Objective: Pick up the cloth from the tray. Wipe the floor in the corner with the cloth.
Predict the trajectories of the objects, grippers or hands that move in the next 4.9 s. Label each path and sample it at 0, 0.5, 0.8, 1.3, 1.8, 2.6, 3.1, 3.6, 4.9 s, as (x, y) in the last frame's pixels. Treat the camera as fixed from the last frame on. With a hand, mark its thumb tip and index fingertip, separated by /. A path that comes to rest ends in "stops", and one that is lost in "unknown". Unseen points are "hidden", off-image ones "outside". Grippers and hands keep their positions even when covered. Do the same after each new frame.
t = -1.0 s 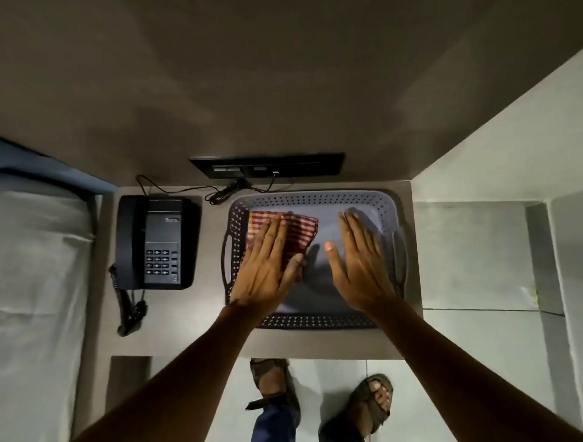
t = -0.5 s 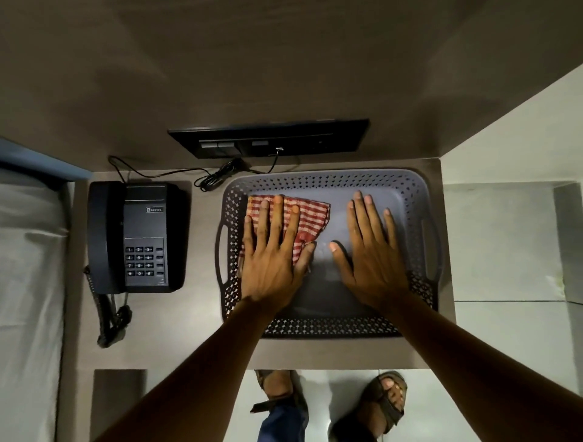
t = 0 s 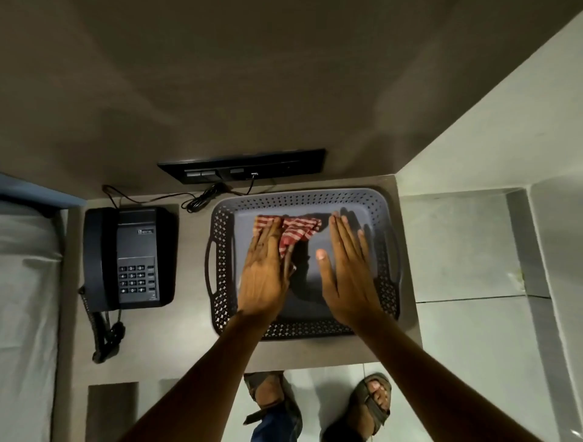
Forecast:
red and white checkered cloth: (286, 237) (420, 230) (582, 269) (531, 266) (509, 275) (509, 276) (507, 271) (509, 281) (513, 273)
left hand: (294, 253)/(274, 221) (430, 253)/(418, 230) (579, 276)/outside (539, 272)/(530, 267) (524, 281)/(515, 264) (526, 292)/(516, 266) (521, 286)/(513, 259) (515, 293)/(517, 279) (525, 281)/(521, 263)
right hand: (319, 249)/(335, 218) (514, 270)/(525, 232) outside (547, 330)/(560, 310) (500, 322)/(520, 306) (496, 325)/(527, 318) (498, 325)/(525, 315) (497, 325)/(527, 316) (500, 325)/(530, 317)

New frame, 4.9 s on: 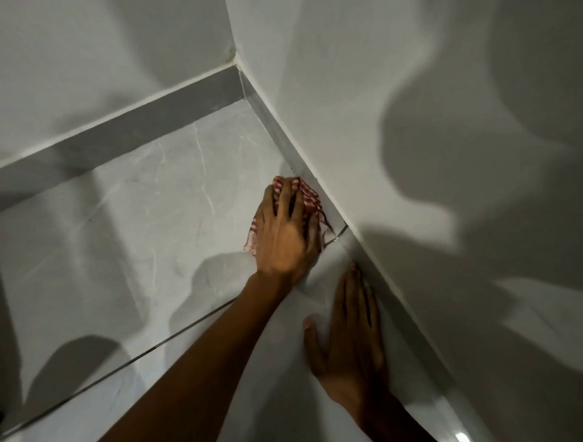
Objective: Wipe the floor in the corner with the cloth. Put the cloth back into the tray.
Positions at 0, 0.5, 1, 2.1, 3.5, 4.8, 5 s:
red and white checkered cloth: (291, 211) (283, 216) (280, 199) (280, 199) (302, 221) hidden hidden
left hand: (313, 215)/(297, 188) (302, 229)/(296, 202) (304, 217)/(298, 188) (298, 217)/(298, 187) (289, 232)/(316, 213) unknown
right hand: (312, 317)/(353, 275) (311, 317)/(352, 275) (310, 316)/(351, 274) (306, 309)/(342, 263) (303, 316)/(349, 275) unknown

